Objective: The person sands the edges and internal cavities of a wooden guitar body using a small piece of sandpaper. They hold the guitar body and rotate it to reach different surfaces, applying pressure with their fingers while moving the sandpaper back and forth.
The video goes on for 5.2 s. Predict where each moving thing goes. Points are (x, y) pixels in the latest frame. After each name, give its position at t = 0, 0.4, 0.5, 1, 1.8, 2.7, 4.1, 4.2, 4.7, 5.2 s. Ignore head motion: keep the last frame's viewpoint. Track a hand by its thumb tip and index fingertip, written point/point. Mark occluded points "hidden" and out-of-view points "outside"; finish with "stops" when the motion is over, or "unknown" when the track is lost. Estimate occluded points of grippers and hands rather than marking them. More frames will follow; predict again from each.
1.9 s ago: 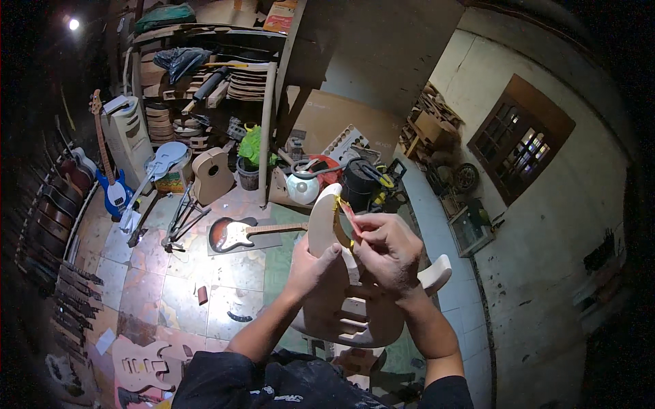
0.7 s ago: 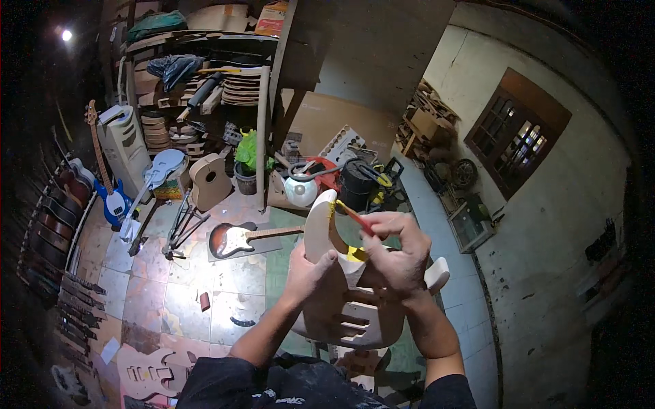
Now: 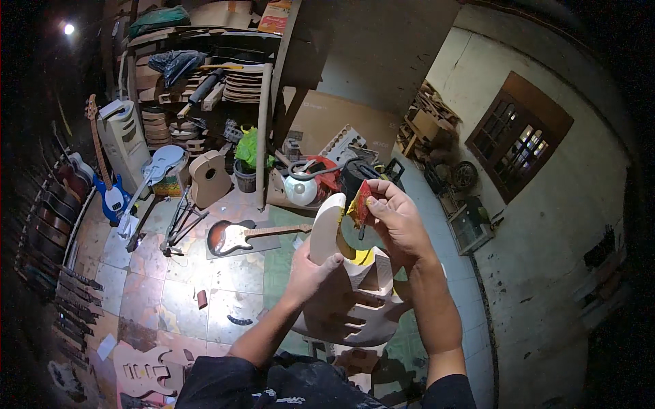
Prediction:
unfinished wooden guitar body with yellow filler in the cutaway: (350, 294) (351, 292) (351, 292) (351, 291) (349, 298) (350, 283) (328, 272) stops
small red card spreader with yellow filler: (360, 202) (357, 200) (357, 200) (371, 207) (348, 231) (366, 228) (359, 223) (364, 223) (361, 233) (362, 227)
right hand: (372, 196)/(365, 186) (367, 194)/(361, 186) (367, 195)/(361, 186) (386, 217)/(396, 207) (346, 262)/(358, 258) (380, 230)/(382, 236) (369, 229)/(371, 231) (375, 230)/(376, 233) (376, 232)/(377, 237) (374, 228)/(373, 230)

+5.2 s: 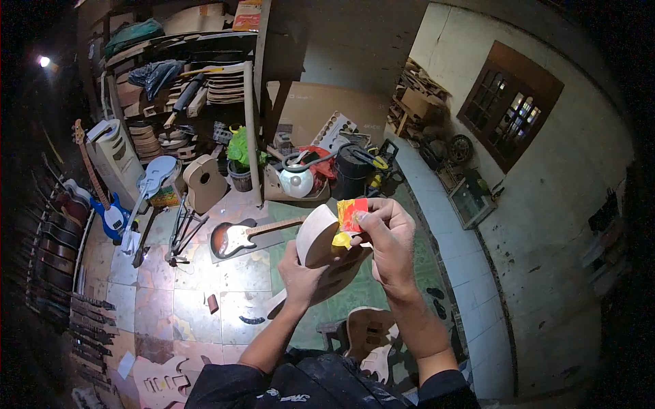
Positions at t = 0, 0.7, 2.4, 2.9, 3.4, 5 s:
unfinished wooden guitar body with yellow filler in the cutaway: (327, 264) (329, 263) (318, 171) (349, 137) (361, 148) (355, 155)
small red card spreader with yellow filler: (352, 215) (349, 211) (411, 271) (419, 222) (407, 257) (412, 177)
left hand: (333, 258)/(311, 243) (336, 255)/(312, 241) (270, 159)/(269, 163) (315, 125)/(318, 129) (336, 141)/(339, 144) (343, 193)/(339, 201)
right hand: (364, 214)/(365, 216) (361, 212)/(369, 215) (417, 272)/(415, 273) (426, 223)/(423, 226) (408, 255)/(411, 257) (414, 173)/(413, 176)

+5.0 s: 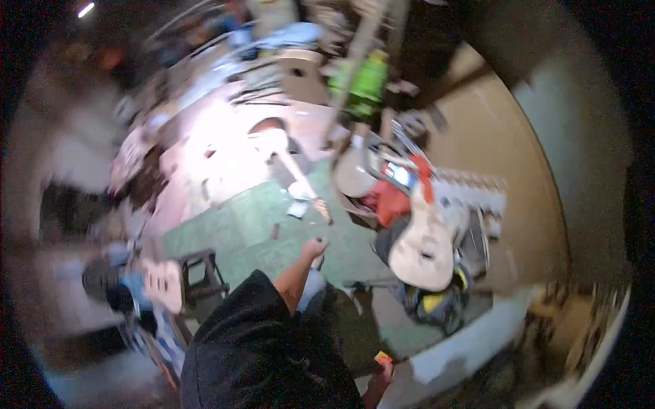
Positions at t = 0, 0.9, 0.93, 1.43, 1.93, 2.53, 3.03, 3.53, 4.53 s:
small red card spreader with yellow filler: (383, 359) (255, 236) (252, 231) (225, 171) (145, 186) (123, 177) (114, 178) (123, 174) (111, 209)
left hand: (328, 242)/(320, 240) (189, 291)/(195, 296) (185, 293)/(191, 296) (191, 301)/(195, 305) (166, 282)/(171, 283) (68, 243)/(67, 238) (130, 200)/(131, 204) (131, 179)/(131, 182) (149, 249)/(150, 253)
right hand: (389, 363)/(386, 360) (258, 233)/(258, 235) (254, 227)/(256, 229) (225, 167)/(226, 170) (145, 182)/(148, 182) (122, 175)/(124, 174) (115, 177)/(115, 177) (124, 172)/(121, 174) (110, 207)/(112, 207)

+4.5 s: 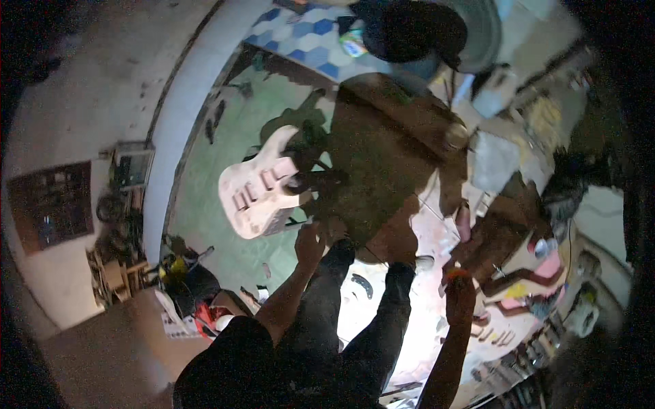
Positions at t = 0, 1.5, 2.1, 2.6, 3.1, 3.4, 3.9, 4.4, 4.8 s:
unfinished pale wooden guitar body: (260, 190) (241, 219) (246, 226) (242, 231) (240, 230) (237, 233) stops
small red card spreader with yellow filler: (454, 274) (303, 211) (249, 240) (235, 262) (228, 248) (227, 258) (220, 249) (217, 231) (217, 243)
left hand: (322, 232)/(317, 226) (187, 255)/(186, 251) (203, 272)/(203, 271) (214, 278)/(213, 277) (214, 278)/(212, 274) (212, 278)/(209, 274) stops
right hand: (454, 280)/(452, 278) (305, 212)/(307, 208) (248, 239)/(249, 235) (238, 265)/(240, 262) (234, 253)/(232, 247) (230, 258)/(231, 252) (224, 247)/(221, 242) (218, 230)/(222, 228) (222, 241)/(221, 240)

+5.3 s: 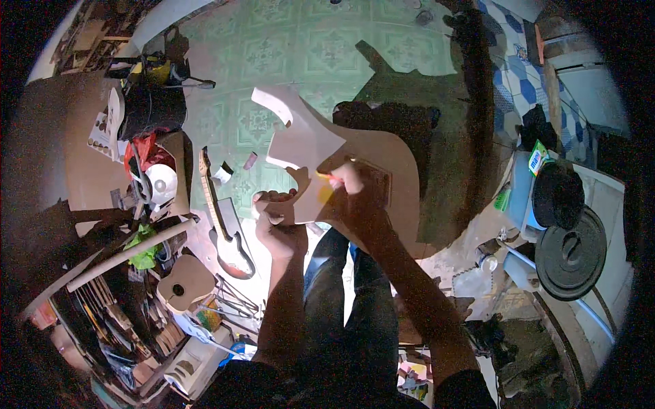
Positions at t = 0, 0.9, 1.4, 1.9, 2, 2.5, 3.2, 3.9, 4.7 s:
unfinished pale wooden guitar body: (342, 170) (337, 179) (350, 166) (409, 155) (407, 154) (407, 154) (413, 157) stops
small red card spreader with yellow filler: (326, 177) (323, 179) (387, 210) (407, 216) (412, 217) (439, 226) (422, 195) (408, 199) (394, 202)
left hand: (267, 208)/(264, 194) (265, 216)/(260, 203) (294, 201)/(280, 183) (366, 223)/(354, 195) (370, 230)/(357, 197) (366, 234)/(349, 204) (382, 230)/(354, 186) (383, 227)/(346, 198) (360, 211)/(347, 200)
right hand: (333, 181)/(334, 179) (331, 188)/(333, 181) (395, 209)/(399, 206) (401, 234)/(409, 220) (402, 236)/(405, 217) (436, 231)/(434, 215) (430, 207)/(439, 199) (397, 216)/(399, 205) (404, 207)/(398, 190)

